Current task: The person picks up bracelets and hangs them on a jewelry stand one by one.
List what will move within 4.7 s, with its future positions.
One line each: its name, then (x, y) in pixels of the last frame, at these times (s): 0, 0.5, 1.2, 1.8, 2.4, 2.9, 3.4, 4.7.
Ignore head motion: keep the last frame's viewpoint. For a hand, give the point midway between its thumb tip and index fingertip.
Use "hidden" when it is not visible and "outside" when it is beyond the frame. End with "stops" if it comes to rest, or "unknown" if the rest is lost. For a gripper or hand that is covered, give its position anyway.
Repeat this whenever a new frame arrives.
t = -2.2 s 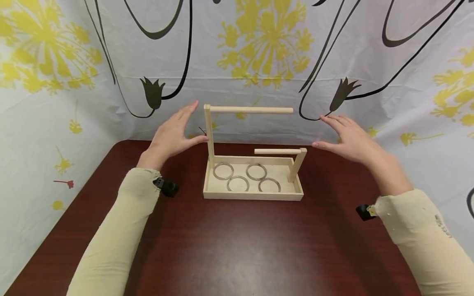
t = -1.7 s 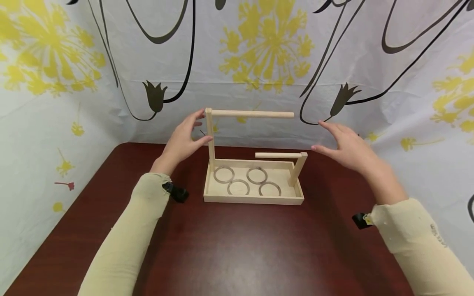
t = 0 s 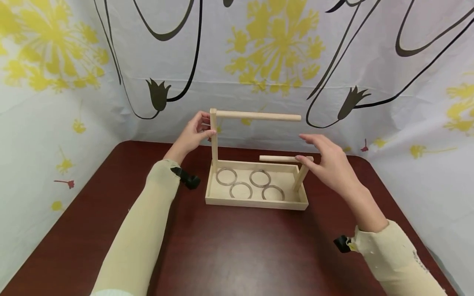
right hand: (303, 147) (289, 159) (266, 170) (259, 178) (253, 181) (252, 184) (247, 187) (247, 190)

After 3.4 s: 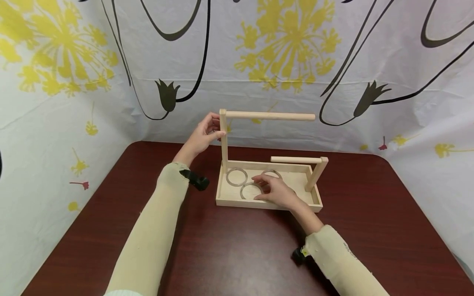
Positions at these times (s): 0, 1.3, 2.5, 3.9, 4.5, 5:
translucent pale pink bangle: (252, 192) (252, 191) (253, 183) (246, 184) (247, 184) (255, 176)
right hand: (258, 188) (257, 191) (257, 184) (249, 185) (251, 185) (259, 177)

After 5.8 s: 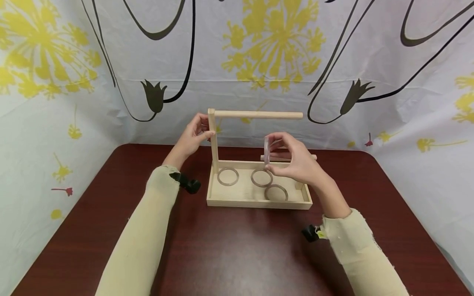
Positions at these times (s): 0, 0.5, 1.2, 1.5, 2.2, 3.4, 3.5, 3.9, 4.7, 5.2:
translucent pale pink bangle: (267, 151) (281, 140) (303, 123) (303, 121) (298, 117) (276, 115) (274, 116) (273, 119) (270, 124) (270, 124)
right hand: (271, 154) (285, 140) (307, 123) (307, 121) (302, 117) (280, 116) (280, 117) (277, 120) (278, 123) (281, 122)

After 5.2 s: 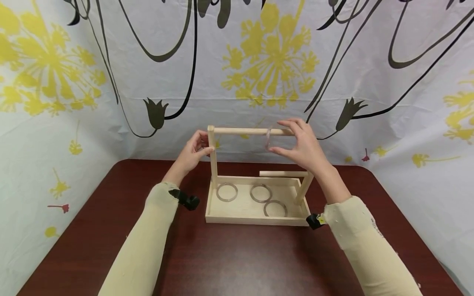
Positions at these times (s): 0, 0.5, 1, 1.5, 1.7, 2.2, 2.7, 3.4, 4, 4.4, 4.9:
right hand: (279, 137) (284, 135) (286, 136) (286, 140) (285, 143) (278, 151) (269, 161) (254, 179) (239, 190) (234, 191) (233, 191)

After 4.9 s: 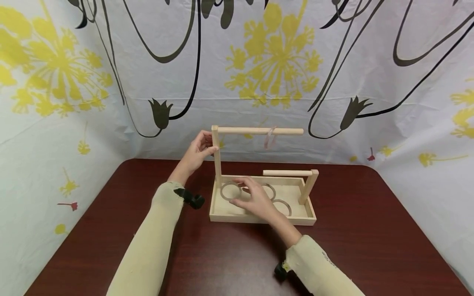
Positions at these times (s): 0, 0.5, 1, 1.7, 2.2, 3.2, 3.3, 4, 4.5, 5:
translucent pale pink bangle: (231, 191) (231, 191) (231, 191) (231, 192) (230, 195) (232, 185) (232, 185) (237, 179) (253, 171) (272, 162)
right hand: (236, 190) (237, 186) (239, 187) (235, 191) (235, 194) (234, 186) (234, 185) (238, 179) (255, 170) (276, 162)

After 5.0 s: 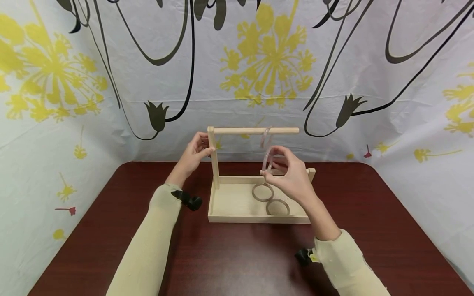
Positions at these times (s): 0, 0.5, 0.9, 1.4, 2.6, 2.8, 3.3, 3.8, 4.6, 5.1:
translucent pale pink bangle: (268, 161) (288, 151) (293, 142) (290, 137) (282, 138) stops
left hand: (218, 143) (217, 143) (218, 143) (217, 143) (218, 143) (218, 143) (218, 143) (215, 148) (259, 192) (266, 194)
right hand: (272, 161) (291, 148) (298, 140) (293, 134) (294, 136) (297, 138) (312, 155) (314, 171) (312, 177) (312, 177)

